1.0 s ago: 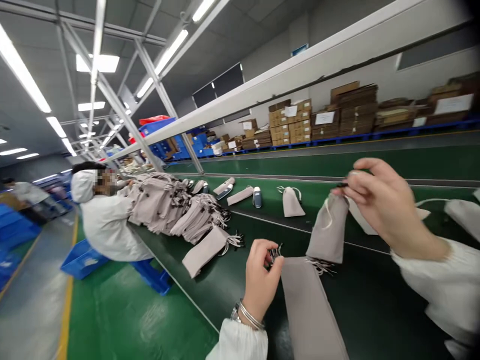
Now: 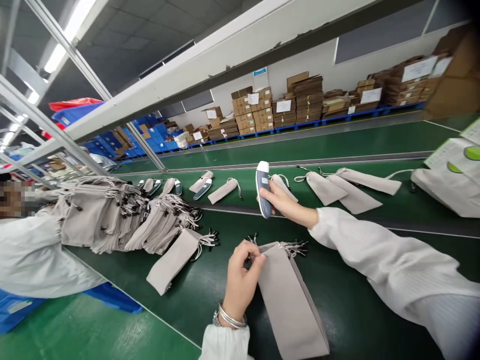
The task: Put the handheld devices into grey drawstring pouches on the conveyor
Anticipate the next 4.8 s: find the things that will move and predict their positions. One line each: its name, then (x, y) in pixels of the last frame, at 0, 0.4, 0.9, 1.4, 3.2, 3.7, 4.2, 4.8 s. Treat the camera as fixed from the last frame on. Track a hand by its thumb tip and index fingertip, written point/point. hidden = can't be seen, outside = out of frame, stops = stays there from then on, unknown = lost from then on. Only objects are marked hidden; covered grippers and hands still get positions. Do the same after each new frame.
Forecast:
blue and white handheld device: (203, 189) (203, 189) (203, 189) (221, 188) (283, 229) hidden hidden hidden
blue and white handheld device: (179, 187) (179, 187) (179, 187) (179, 187) (179, 187) (179, 187) (179, 187) (236, 187)
grey drawstring pouch: (289, 300) (289, 300) (300, 202) hidden hidden hidden hidden hidden
grey drawstring pouch: hidden hidden (293, 297) (293, 297) (281, 313) (290, 271) (284, 196) (284, 196)
left hand: (261, 254)/(259, 262) (260, 246)/(254, 253) (264, 258)/(270, 252) (261, 262)/(269, 260) (296, 265)/(284, 262) (247, 244)/(245, 238) (263, 255)/(268, 250) (260, 249)/(264, 247)
right hand: (256, 189)/(258, 190) (291, 236)/(284, 233) (262, 169)/(262, 151) (211, 198)/(213, 192) (285, 205)/(279, 201) (322, 193)/(322, 196) (233, 189)/(232, 179) (240, 188)/(243, 188)

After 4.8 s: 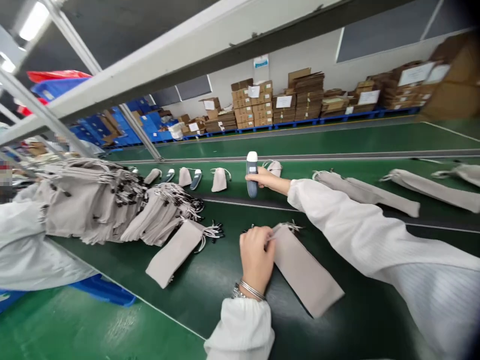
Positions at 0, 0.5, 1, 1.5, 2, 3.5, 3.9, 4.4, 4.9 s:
blue and white handheld device: (252, 174) (305, 204) (323, 205) hidden hidden hidden hidden hidden hidden
blue and white handheld device: (196, 179) (196, 179) (196, 179) (196, 179) (196, 179) (196, 179) (257, 178) (365, 196) (389, 218)
grey drawstring pouch: (306, 270) (313, 278) (319, 277) (320, 269) (357, 235) outside stops
left hand: (269, 241)/(275, 240) (277, 240)/(281, 246) (284, 239)/(285, 242) (256, 219)/(249, 225) (301, 239)/(301, 235) (284, 250)/(293, 240) (290, 247)/(294, 243) (288, 239)/(293, 246) (299, 245)/(298, 247)
right hand: (247, 180)/(249, 179) (281, 205)/(287, 184) (289, 204)/(295, 181) (310, 207)/(305, 203) (326, 171)/(323, 167) (263, 178)/(261, 173) (251, 187)/(256, 178) (300, 196)/(306, 184) (304, 210)/(310, 194)

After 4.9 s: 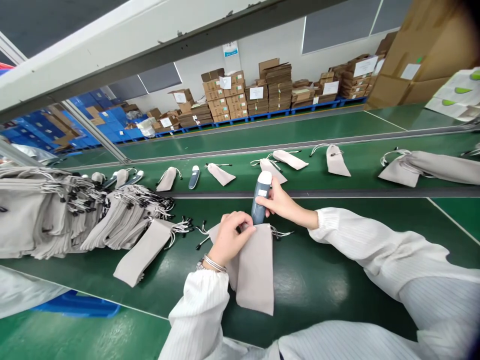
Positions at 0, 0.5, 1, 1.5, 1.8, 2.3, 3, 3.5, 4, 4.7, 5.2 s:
blue and white handheld device: (193, 177) (193, 177) (193, 177) (204, 175) (233, 176) hidden hidden hidden hidden hidden hidden
grey drawstring pouch: (255, 268) (257, 250) (283, 201) (300, 170) (300, 170) (300, 170) (300, 170) hidden hidden hidden hidden
grey drawstring pouch: hidden hidden (257, 254) (257, 254) (258, 252) (249, 254) (243, 175) stops
grey drawstring pouch: hidden hidden hidden hidden hidden hidden (219, 246) (219, 246) (219, 246) (221, 238) (225, 256)
left hand: (251, 228)/(250, 230) (228, 207)/(224, 213) (246, 224)/(251, 222) (247, 224)/(250, 220) (245, 220)/(248, 224) (235, 213)/(232, 217) (202, 231)/(205, 226) (204, 238)/(205, 233) (200, 238)/(205, 233) (203, 224)/(202, 228) (192, 224)/(189, 229)
right hand: (254, 198)/(261, 183) (268, 197)/(266, 196) (230, 160)/(227, 144) (210, 182)/(213, 174) (234, 177)/(237, 171) (261, 209)/(257, 208) (204, 181)/(198, 171) (171, 193)/(165, 185) (170, 188)/(175, 181) (187, 193)/(190, 176) (226, 211)/(229, 209)

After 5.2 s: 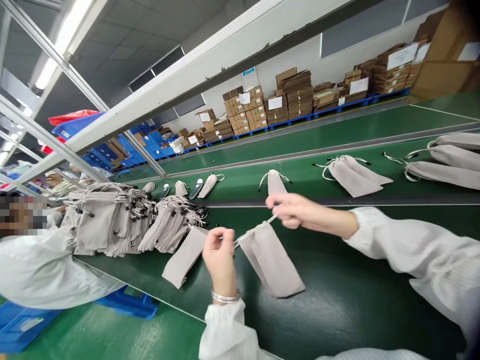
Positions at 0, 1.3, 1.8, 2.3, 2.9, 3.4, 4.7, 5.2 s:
blue and white handheld device: (196, 189) (196, 189) (196, 189) (196, 189) (237, 194) (236, 223) hidden hidden
blue and white handheld device: (164, 191) (164, 191) (164, 191) (164, 191) (164, 191) (164, 191) (164, 191) (201, 188)
grey drawstring pouch: (270, 260) (277, 173) (277, 173) (277, 173) (277, 173) (277, 173) (277, 173) hidden
grey drawstring pouch: hidden (237, 271) (208, 259) (198, 252) (198, 252) (204, 253) hidden (257, 159)
left hand: (233, 228)/(230, 233) (247, 279)/(247, 278) unknown
right hand: (267, 215)/(269, 214) (246, 255)/(243, 250) (226, 256)/(230, 255) (223, 241)/(221, 241) (224, 189)/(230, 183) (221, 209)/(230, 201) (206, 185)/(207, 178) (208, 194)/(212, 193)

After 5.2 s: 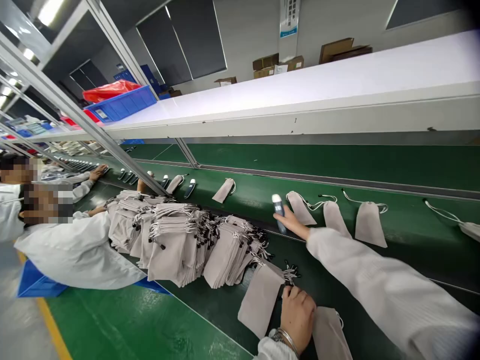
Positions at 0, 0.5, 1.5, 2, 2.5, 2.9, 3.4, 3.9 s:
blue and white handheld device: (279, 213) (356, 297) (371, 289) (377, 280) hidden hidden hidden hidden
blue and white handheld device: (190, 187) (190, 187) (190, 187) (190, 187) (190, 187) (190, 187) (190, 187) (233, 196)
grey drawstring pouch: (330, 335) outside (349, 348) (351, 314) (354, 260) (343, 212) (388, 222) hidden
small stack of grey pouches: (260, 297) (260, 297) (260, 297) (260, 297) (261, 294) (262, 292) (287, 319) (295, 294)
left hand: (314, 309)/(315, 309) (319, 323)/(324, 327) (347, 319)/(345, 316) (357, 288)/(353, 287) (309, 234)/(301, 237) (270, 270)/(271, 265) (280, 307)/(277, 291) (282, 286)/(287, 288)
right hand: (275, 214)/(278, 212) (343, 280)/(348, 272) (352, 290)/(355, 275) (383, 279)/(353, 264) (412, 282)/(399, 283) (344, 190)/(336, 182) (271, 220)/(265, 217) (226, 201)/(231, 189)

